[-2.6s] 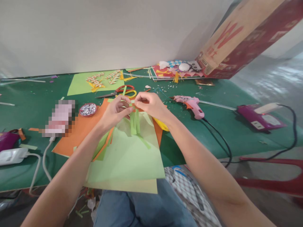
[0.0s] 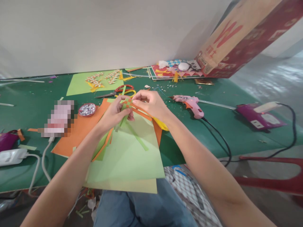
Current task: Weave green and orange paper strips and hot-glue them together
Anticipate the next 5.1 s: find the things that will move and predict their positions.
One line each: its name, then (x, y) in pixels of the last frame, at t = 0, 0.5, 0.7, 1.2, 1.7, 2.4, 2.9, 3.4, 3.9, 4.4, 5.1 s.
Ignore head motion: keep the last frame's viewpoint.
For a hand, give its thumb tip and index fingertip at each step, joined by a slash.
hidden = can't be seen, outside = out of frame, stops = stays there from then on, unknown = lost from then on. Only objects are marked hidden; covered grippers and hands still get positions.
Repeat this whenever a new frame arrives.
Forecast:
woven green and orange paper strips: (128, 104) (128, 102) (128, 101) (127, 101) (127, 106) (127, 109) (127, 110) (127, 109) stops
left hand: (136, 109)/(132, 101) (136, 106)/(129, 100) (135, 105)/(129, 102) (133, 105)/(127, 106) (128, 106)/(128, 105) (129, 109)/(129, 107) (133, 111)/(129, 107) (136, 110)/(129, 106) (135, 112)/(131, 103) (134, 111)/(130, 102) (132, 112)/(130, 103)
right hand: (133, 102)/(134, 103) (131, 108)/(132, 101) (132, 106)/(133, 99) (131, 102)/(134, 103) (130, 106)/(132, 108) (131, 107)/(132, 110) (133, 109)/(133, 112) (132, 106)/(134, 110) (134, 104)/(135, 107) (131, 110)/(133, 110) (130, 108)/(137, 114)

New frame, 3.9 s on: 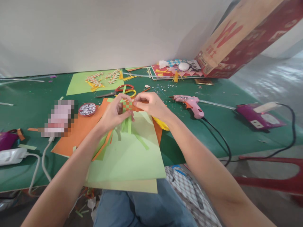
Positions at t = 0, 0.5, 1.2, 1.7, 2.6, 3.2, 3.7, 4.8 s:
woven green and orange paper strips: (128, 107) (127, 106) (128, 107) (127, 107) (130, 103) (129, 99) stops
left hand: (136, 112)/(132, 102) (135, 111)/(130, 102) (133, 112)/(130, 103) (133, 112)/(130, 103) (135, 108)/(134, 107) (135, 104)/(131, 108) (135, 103)/(128, 111) (124, 90)/(129, 107)
right hand: (134, 103)/(135, 106) (131, 109)/(134, 110) (130, 108)/(138, 113) (131, 108)/(135, 114) (132, 104)/(139, 108) (131, 104)/(136, 107) (131, 103)/(135, 104) (133, 98)/(133, 104)

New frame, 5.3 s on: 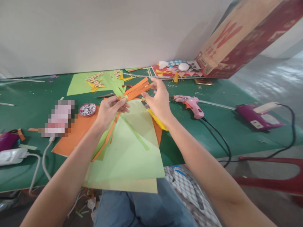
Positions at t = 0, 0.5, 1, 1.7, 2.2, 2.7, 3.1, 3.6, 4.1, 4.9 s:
left hand: (129, 98)/(124, 105) (135, 102)/(128, 109) (133, 101)/(122, 99) (131, 99)/(121, 95) (130, 98)/(120, 96) (129, 99)/(121, 98) (128, 98)/(120, 97) stops
right hand: (142, 91)/(144, 79) (131, 96)/(131, 96) (132, 96)/(132, 94) (132, 95)/(133, 94) (131, 96)/(133, 94) (130, 95)/(133, 97) (132, 95)/(134, 97) (128, 100)/(131, 104) (128, 101)/(133, 103) (131, 96)/(135, 99)

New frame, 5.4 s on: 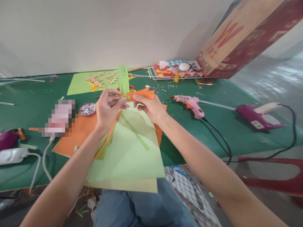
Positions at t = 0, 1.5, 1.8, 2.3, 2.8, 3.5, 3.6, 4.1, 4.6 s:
woven green and orange paper strips: (128, 97) (129, 100) (130, 101) (130, 103) (129, 104) (131, 101) (133, 100) (129, 107) (130, 126)
loose green paper strip: (138, 135) (138, 135) (138, 135) (138, 135) (138, 135) (138, 135) (138, 135) (130, 139) (111, 155)
left hand: (129, 97)/(119, 95) (132, 103)/(125, 99) (132, 103)/(124, 99) (129, 100)/(123, 98) (128, 100)/(124, 96) (125, 99)/(127, 97) (131, 107)/(133, 107) (130, 150)/(131, 139) (123, 135)/(123, 136)
right hand: (132, 96)/(135, 99) (130, 99)/(132, 102) (132, 99)/(134, 103) (129, 101)/(134, 104) (129, 102)/(134, 106) (133, 100)/(137, 104) (135, 97)/(138, 100) (130, 105)/(133, 108) (132, 124)/(135, 126)

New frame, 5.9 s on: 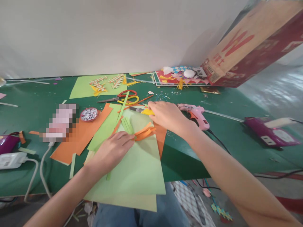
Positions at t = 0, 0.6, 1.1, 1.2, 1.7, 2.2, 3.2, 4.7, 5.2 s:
pink hot glue gun: (196, 113) (196, 113) (196, 113) (196, 113) (196, 113) (196, 113) (173, 115) (162, 123) (175, 118)
left hand: (130, 145)/(134, 144) (132, 146)/(137, 145) (134, 143)/(139, 143) (134, 143)/(139, 143) (138, 143)/(138, 133) (136, 141)/(137, 140) (134, 141)/(136, 141) (135, 143)/(136, 139) (138, 138)/(138, 142)
right hand: (155, 113)/(150, 111) (139, 141)/(138, 137) (158, 139)/(155, 133) (160, 138)/(158, 136) (144, 146)/(136, 144) (161, 133)/(154, 130) (176, 121)/(180, 117) (164, 131)/(167, 128) (175, 126)/(180, 118)

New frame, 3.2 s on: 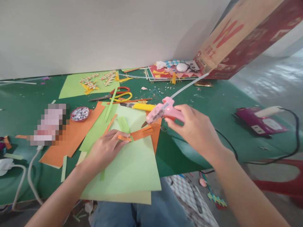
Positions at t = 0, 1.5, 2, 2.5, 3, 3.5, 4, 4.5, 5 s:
pink hot glue gun: (165, 110) (153, 119) (167, 113) (179, 114) (179, 115) (179, 115) (179, 115) (186, 116) (184, 116)
left hand: (126, 140)/(128, 139) (127, 141)/(128, 137) (130, 136)/(130, 141) (133, 136)/(131, 141) (132, 136)/(131, 141) (133, 136)/(131, 141) (134, 138)/(131, 141) (129, 141)/(133, 141) (129, 142)/(134, 142)
right hand: (167, 117)/(172, 112) (156, 128)/(159, 125) (167, 121)/(172, 113) (179, 122)/(184, 112) (178, 122)/(184, 112) (178, 123)/(183, 113) (179, 123)/(184, 113) (185, 121)/(191, 114) (175, 124)/(172, 124)

